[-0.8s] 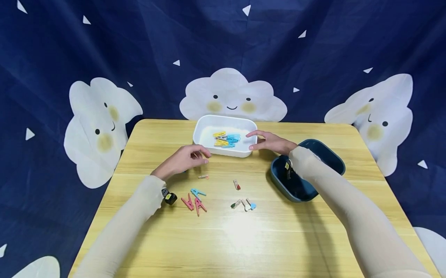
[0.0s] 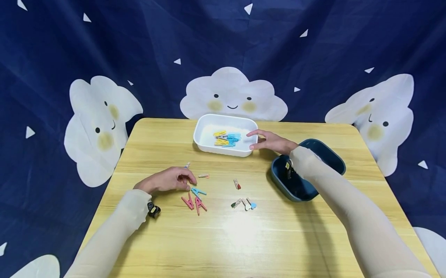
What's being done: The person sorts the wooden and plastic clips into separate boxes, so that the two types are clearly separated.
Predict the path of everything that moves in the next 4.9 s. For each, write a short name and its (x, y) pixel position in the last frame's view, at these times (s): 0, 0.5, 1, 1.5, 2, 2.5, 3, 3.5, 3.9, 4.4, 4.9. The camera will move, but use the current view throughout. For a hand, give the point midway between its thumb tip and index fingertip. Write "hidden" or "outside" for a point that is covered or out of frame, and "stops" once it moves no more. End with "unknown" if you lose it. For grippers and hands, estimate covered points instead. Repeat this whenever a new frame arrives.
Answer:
blue plastic clip: (198, 192) (199, 193) (201, 179) (218, 151) (233, 139) (237, 141) (239, 145) stops
left hand: (191, 188) (192, 191) (194, 177) (210, 151) (226, 138) (230, 140) (233, 143) (233, 142) (230, 138) (225, 141) (219, 148)

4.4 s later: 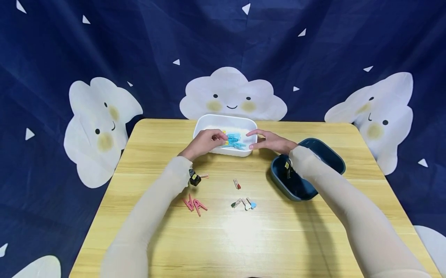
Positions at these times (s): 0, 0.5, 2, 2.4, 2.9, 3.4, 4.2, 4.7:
pink plastic clip: (190, 203) (190, 203) (190, 203) (189, 205) (189, 201) (200, 168) (219, 136) (218, 131)
left hand: (225, 141) (218, 148) (188, 195) (188, 197) (188, 193) (198, 163) (213, 133) (211, 129)

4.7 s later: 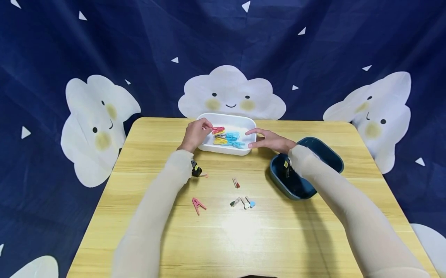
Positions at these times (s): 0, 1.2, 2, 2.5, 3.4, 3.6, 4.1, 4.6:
pink plastic clip: (198, 205) (198, 205) (198, 205) (198, 205) (198, 205) (198, 205) (199, 201) (202, 179)
left hand: (210, 128) (214, 127) (207, 141) (199, 166) (193, 201) (194, 204) (196, 201) (198, 181)

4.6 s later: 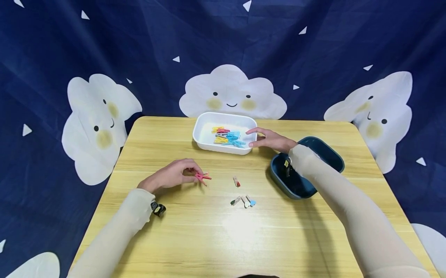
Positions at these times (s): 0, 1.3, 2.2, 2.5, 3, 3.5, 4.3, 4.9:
pink plastic clip: (203, 178) (231, 135) (239, 136) (240, 138) stops
left hand: (198, 180) (227, 136) (234, 136) (235, 137) (231, 135) (228, 137) (229, 155) (234, 176)
right hand: (247, 139) (247, 139) (247, 139) (248, 139) (247, 139) (250, 133) (292, 130) (326, 137)

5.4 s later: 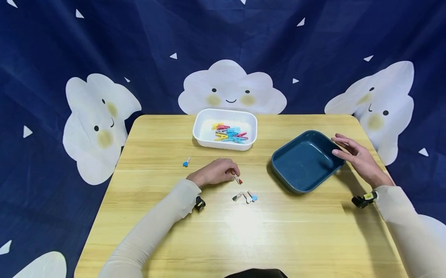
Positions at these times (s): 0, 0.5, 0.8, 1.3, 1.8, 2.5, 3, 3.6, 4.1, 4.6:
wooden clip with red decoration: (238, 180) (239, 179) (240, 179) (252, 166) (273, 157) (297, 161) (301, 172) (299, 178) stops
left hand: (236, 178) (236, 178) (236, 177) (248, 167) (270, 157) (294, 161) (298, 170) (300, 171) (293, 167) (271, 174)
right hand: (335, 145) (335, 153) stops

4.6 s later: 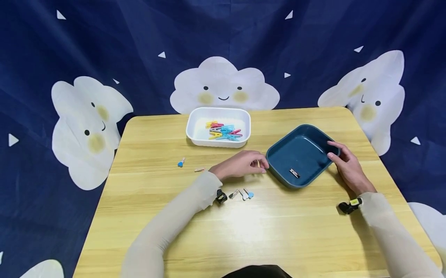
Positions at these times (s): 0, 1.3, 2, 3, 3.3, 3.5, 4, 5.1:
wooden clip with green decoration: hidden (234, 194) (237, 189) (284, 159) (297, 157) (300, 158) (298, 163) (296, 167)
left hand: (266, 171) (233, 197) (233, 190) (280, 160) (294, 158) (297, 159) stops

